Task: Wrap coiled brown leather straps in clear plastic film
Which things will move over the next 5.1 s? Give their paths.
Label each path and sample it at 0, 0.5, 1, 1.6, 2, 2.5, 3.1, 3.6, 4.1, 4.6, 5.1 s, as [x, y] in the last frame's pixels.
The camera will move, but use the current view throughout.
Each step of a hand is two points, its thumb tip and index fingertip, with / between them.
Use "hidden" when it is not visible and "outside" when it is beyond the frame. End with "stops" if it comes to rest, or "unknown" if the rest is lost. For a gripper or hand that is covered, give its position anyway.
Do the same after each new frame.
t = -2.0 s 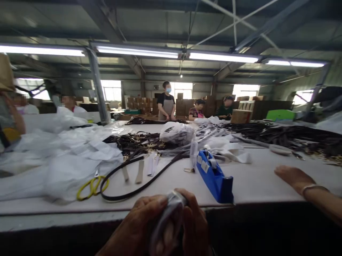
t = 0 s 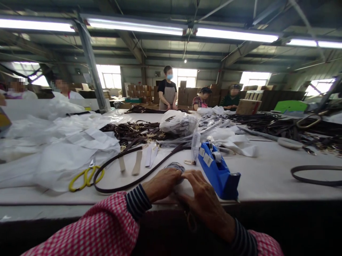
coiled brown strap in clear plastic: [175, 171] [177, 174] [172, 174] [173, 175] [166, 182] [124, 175] [111, 169] [103, 168] [111, 166] [144, 170] [159, 176]
white paper strip: [148, 158] [148, 158] [148, 158] [148, 158] [148, 158] [148, 158] [143, 155] [139, 159] [147, 141] hidden hidden
left hand: [178, 185]/[178, 186] [170, 182]/[178, 183] [173, 175]/[174, 180] [167, 182]/[170, 182] [161, 190]/[167, 192] [128, 173]/[125, 180] [109, 167]/[108, 170] [103, 165]/[101, 167] [106, 160]/[110, 164] [142, 165]/[145, 171] [162, 171]/[161, 177]
right hand: [184, 191]/[180, 179] [178, 188]/[175, 179] [179, 183]/[176, 186] [182, 185]/[176, 184] [175, 189]/[169, 186] [160, 158]/[160, 157] [150, 162]/[148, 164] [146, 160]/[145, 163] [151, 141]/[152, 146] [149, 176]/[153, 180] [165, 181]/[165, 190]

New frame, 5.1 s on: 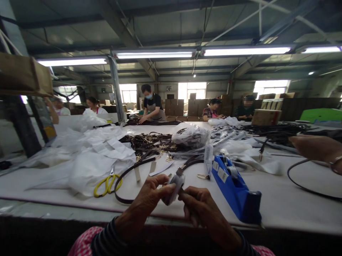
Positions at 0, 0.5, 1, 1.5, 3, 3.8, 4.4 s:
coiled brown strap in clear plastic: [174, 188] [182, 187] [184, 191] [182, 191] [181, 189] [175, 198] [159, 200]
white paper strip: hidden hidden hidden hidden hidden [174, 195] [159, 195]
left hand: [177, 183]/[175, 189] [185, 187]/[182, 190] [182, 201]/[184, 203] [182, 199]/[183, 185] [184, 200]/[182, 200] [181, 205]/[177, 209] [164, 196]/[165, 196]
right hand: [180, 193]/[179, 203] [194, 210]/[187, 207] [193, 204]/[189, 211] [188, 197]/[185, 194] [188, 192]/[186, 197] [185, 198]/[186, 205] [181, 205]/[168, 190]

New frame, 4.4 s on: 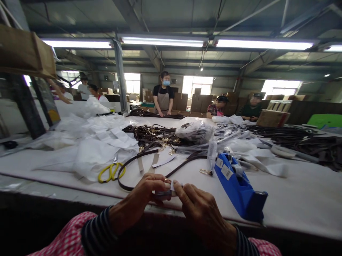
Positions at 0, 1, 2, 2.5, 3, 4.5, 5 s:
coiled brown strap in clear plastic: [165, 191] [174, 181] [191, 184] [180, 187] [178, 190] [174, 166] [221, 103]
white paper strip: [173, 188] [178, 184] [193, 186] [186, 190] [181, 189] hidden hidden
left hand: [170, 187]/[171, 187] [180, 186]/[175, 183] [198, 188]/[191, 187] [188, 194]/[186, 192] [181, 193]/[179, 197] unknown
right hand: [186, 197]/[174, 182] [258, 187]/[258, 193] [259, 220]/[261, 236] [189, 193]/[192, 208] [183, 192]/[181, 201] [181, 167]/[178, 164] [227, 98]/[222, 93]

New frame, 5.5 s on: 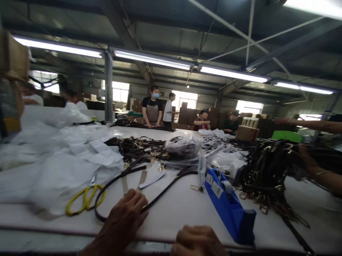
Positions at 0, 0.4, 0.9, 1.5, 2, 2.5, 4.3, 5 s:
beige cardboard strip: [125, 184] [125, 184] [125, 184] [127, 181] [137, 180] [146, 178] [146, 185] [146, 185]
long brown strap in plastic sleeve: hidden hidden hidden hidden hidden hidden [133, 184] [163, 211]
left hand: [142, 212]/[146, 211] [139, 212]/[142, 217] [124, 196]/[126, 195] [126, 183]/[125, 188] [132, 169]/[130, 173] [146, 191]/[149, 198] unknown
right hand: [170, 247]/[177, 254] [159, 191]/[155, 191] [148, 186]/[146, 189] [150, 186]/[149, 190] [154, 190]/[150, 183] [196, 222]/[192, 228] [195, 176]/[190, 174] unknown

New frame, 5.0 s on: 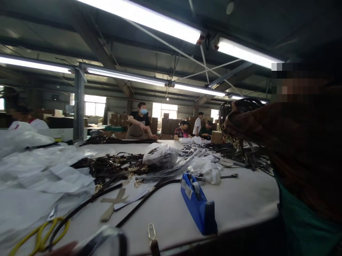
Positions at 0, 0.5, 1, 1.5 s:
long brown strap in plastic sleeve: [131, 221] [164, 241] [152, 247] outside

